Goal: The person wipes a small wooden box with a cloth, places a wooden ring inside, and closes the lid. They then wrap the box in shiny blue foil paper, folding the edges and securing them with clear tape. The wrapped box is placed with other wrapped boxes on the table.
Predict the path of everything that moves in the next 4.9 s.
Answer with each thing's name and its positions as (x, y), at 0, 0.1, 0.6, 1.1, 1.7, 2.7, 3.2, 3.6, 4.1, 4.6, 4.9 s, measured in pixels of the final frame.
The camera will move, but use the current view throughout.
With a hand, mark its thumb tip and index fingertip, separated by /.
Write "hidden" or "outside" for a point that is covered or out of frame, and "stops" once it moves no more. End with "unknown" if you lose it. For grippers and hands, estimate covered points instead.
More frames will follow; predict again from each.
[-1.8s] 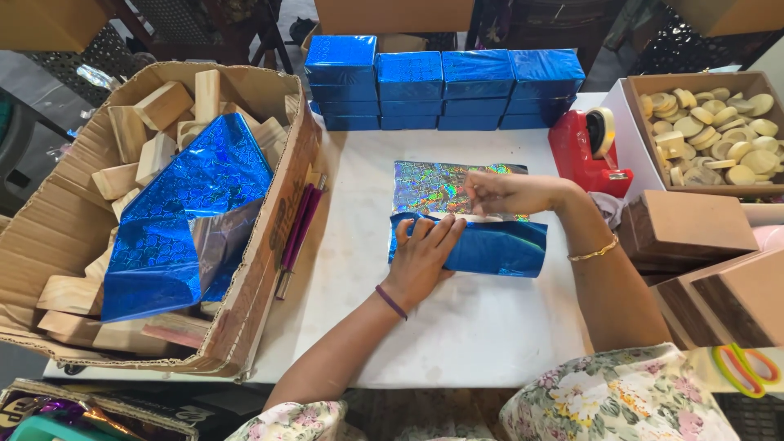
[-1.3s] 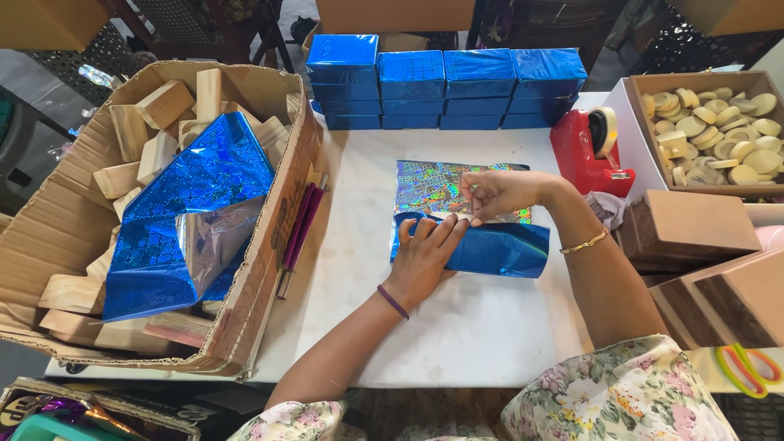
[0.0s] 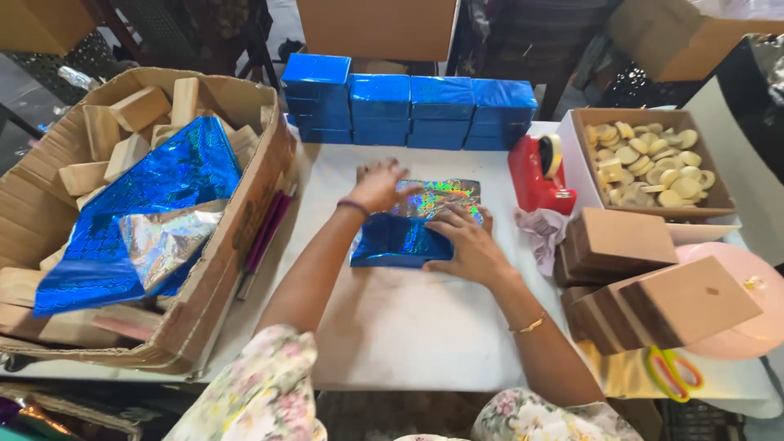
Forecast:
box in shiny blue foil paper: (414, 228) (418, 229) (415, 231) (419, 244) (422, 237) (419, 227) (422, 224) (418, 227) stops
left hand: (417, 201)/(409, 180) (417, 184)/(409, 169) (418, 196)/(415, 187) (425, 263)/(426, 250) (422, 260)/(427, 248) (425, 244)/(427, 239) (427, 241)/(433, 235) (420, 243)/(428, 237) stops
right hand: (425, 270)/(430, 225) (425, 271)/(429, 227) (422, 265)/(430, 223) (471, 224)/(480, 183) (455, 251)/(459, 200) (446, 245)/(450, 229) (445, 237)/(445, 232) (554, 187)/(558, 188) (561, 192)/(571, 188) (566, 210)/(587, 180) (565, 217)/(581, 189)

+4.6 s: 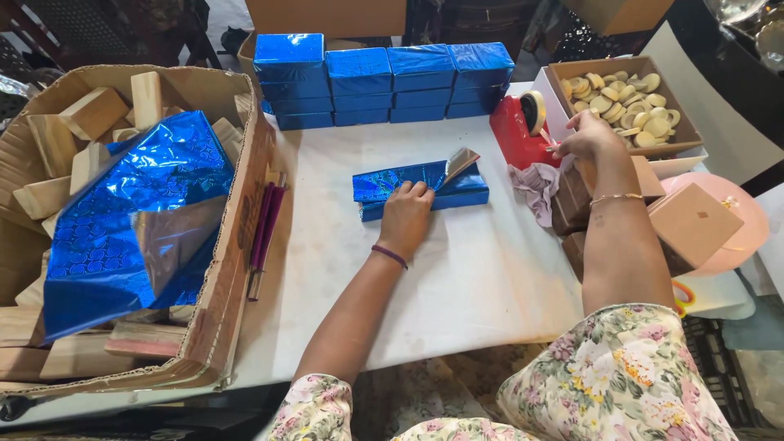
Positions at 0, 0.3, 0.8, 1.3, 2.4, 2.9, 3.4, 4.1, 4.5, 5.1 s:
piece of clear tape: hidden (552, 146) (505, 140) (432, 171) (451, 174) (449, 178) (442, 183) (434, 184) (434, 184) (428, 183)
left hand: (424, 204)/(430, 196) (423, 204)/(429, 196) (429, 201)/(434, 177) (434, 199)/(432, 169) (425, 197)/(430, 188) stops
right hand: (555, 156)/(571, 125) (555, 163)/(566, 135) (508, 140)/(505, 138) (443, 191)/(439, 167) (450, 183)/(454, 167) (453, 175)/(455, 163) (444, 183)/(443, 180) (436, 187)/(445, 165) (436, 188)/(448, 174) (432, 182)/(460, 192)

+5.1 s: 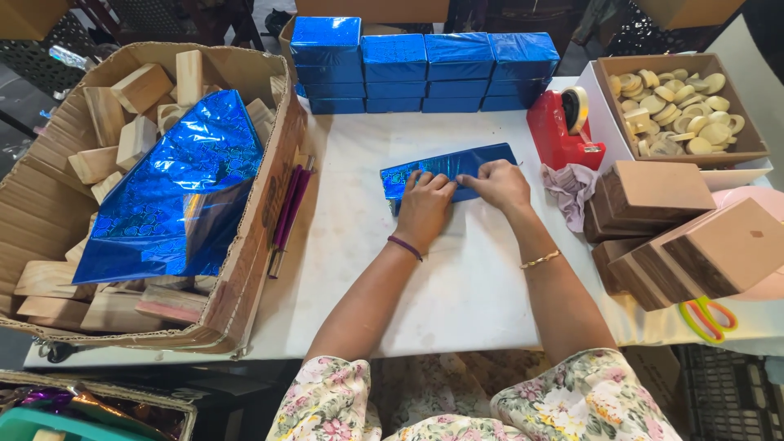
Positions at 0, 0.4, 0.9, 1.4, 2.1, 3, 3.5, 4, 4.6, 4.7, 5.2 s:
box in shiny blue foil paper: (447, 175) (450, 174) (454, 176) (452, 177) (475, 143) (510, 139) (484, 167) (488, 160) (478, 177) stops
left hand: (449, 194)/(456, 185) (452, 194)/(457, 185) (459, 199)/(452, 149) (455, 210)/(444, 143) (475, 185)/(463, 160) (484, 175)/(452, 135) (480, 198)/(445, 155) (475, 215)/(478, 145) (479, 180)/(437, 122) (482, 180)/(448, 125) (467, 145)/(446, 104)
right hand: (461, 178)/(490, 191) (464, 176)/(490, 193) (501, 155)/(519, 181) (510, 152)/(520, 179) (501, 155)/(489, 165) (523, 151)/(519, 151) (503, 162)/(498, 168) (496, 171)/(497, 153) (487, 194)/(490, 157) (485, 198)/(493, 151) (486, 182)/(506, 130)

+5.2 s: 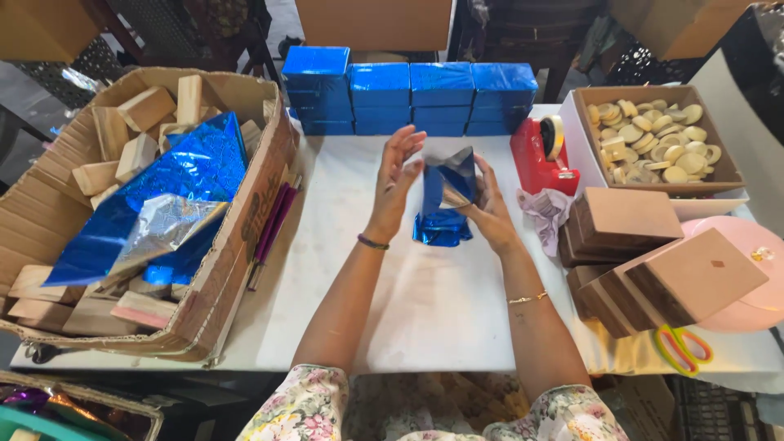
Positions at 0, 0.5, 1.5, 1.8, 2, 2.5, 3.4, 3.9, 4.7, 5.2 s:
left hand: (427, 167)/(409, 129) (442, 171)/(435, 125) (436, 188)/(406, 131) (443, 184)/(443, 172) (439, 179)/(442, 173) (421, 182)/(410, 153) (445, 183)/(446, 168) (451, 183)/(440, 166) (442, 189)/(439, 161) (448, 197)/(431, 162)
right hand: (452, 204)/(472, 155) (452, 198)/(468, 156) (452, 190)/(461, 163) (456, 187)/(462, 165) (456, 187)/(466, 166) (462, 180)/(468, 164) (460, 181)/(469, 162) (459, 184)/(468, 160) (461, 187)/(469, 162) (444, 178)/(478, 127)

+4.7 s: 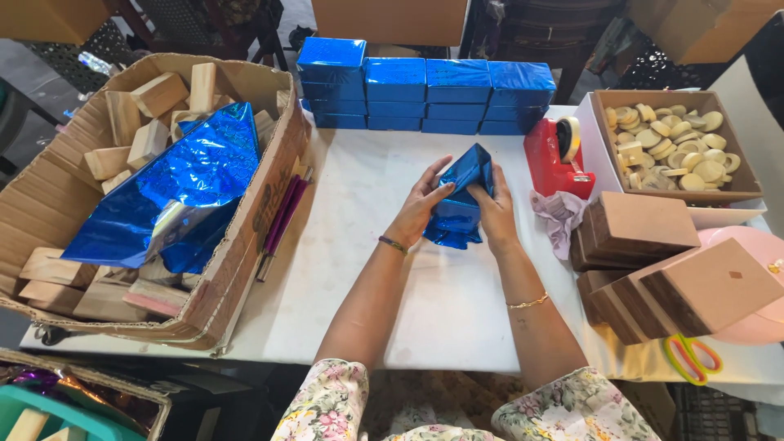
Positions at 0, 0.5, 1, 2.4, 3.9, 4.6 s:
left hand: (451, 184)/(449, 156) (458, 193)/(441, 157) (461, 193)/(437, 154) (450, 188)/(457, 183) (474, 177)/(471, 175) (458, 199)/(457, 162)
right hand: (471, 184)/(480, 158) (454, 174)/(492, 122) (463, 163)/(506, 116) (469, 175)/(501, 161) (455, 194)/(476, 184) (462, 205)/(467, 185)

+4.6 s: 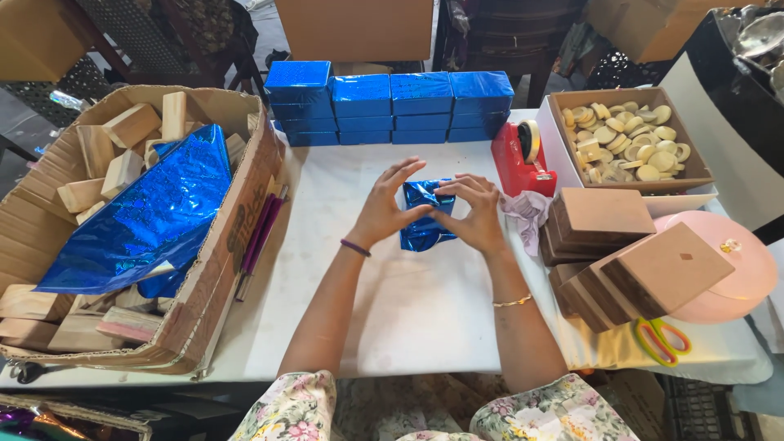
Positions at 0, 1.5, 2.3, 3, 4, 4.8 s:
piece of clear tape: hidden hidden hidden hidden (544, 183) (446, 199)
left hand: (431, 205)/(427, 171) (425, 199)/(434, 186) (435, 203)/(426, 178) (431, 205)/(416, 181) stops
right hand: (436, 211)/(440, 192) (446, 201)/(443, 189) (445, 208)/(443, 202) (545, 161)/(554, 159) (546, 195)/(562, 161) (448, 199)/(450, 196)

